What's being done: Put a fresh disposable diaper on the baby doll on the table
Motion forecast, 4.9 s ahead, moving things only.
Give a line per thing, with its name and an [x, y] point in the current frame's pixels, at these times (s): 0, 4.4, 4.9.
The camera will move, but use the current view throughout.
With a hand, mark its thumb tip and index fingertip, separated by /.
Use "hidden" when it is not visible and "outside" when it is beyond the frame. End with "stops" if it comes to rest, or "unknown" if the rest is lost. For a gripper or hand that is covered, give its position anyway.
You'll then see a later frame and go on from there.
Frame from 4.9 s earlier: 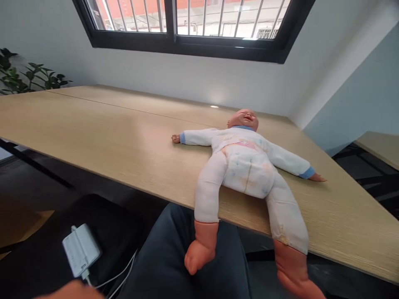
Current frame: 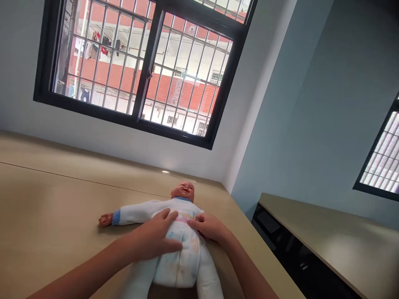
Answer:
white patterned disposable diaper: [180, 253] [172, 237] [172, 237]

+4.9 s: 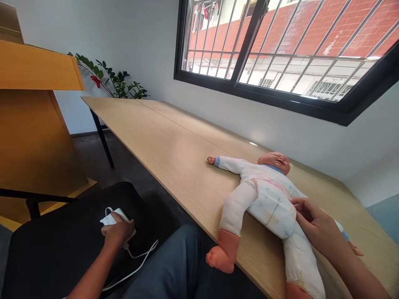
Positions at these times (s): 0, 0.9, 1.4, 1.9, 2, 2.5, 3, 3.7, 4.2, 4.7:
right hand: [291, 211]/[290, 206] [306, 208]/[304, 213] [300, 200]/[295, 198] [302, 210]/[295, 204] [302, 216]/[294, 206] [294, 207]/[293, 205] [281, 207]/[277, 207] [297, 201]/[288, 197] [294, 202]/[285, 193] [293, 202]/[284, 192]

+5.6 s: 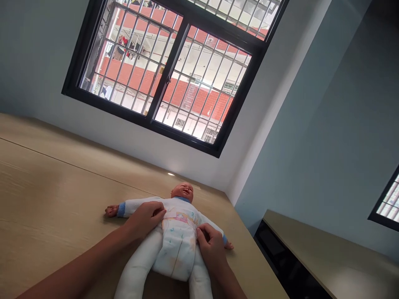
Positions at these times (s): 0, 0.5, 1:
left hand: [167, 210]/[161, 217] [176, 219]/[163, 222] [168, 213]/[164, 220]
right hand: [198, 228]/[196, 236] [194, 225]/[195, 236] [187, 222]/[187, 235]

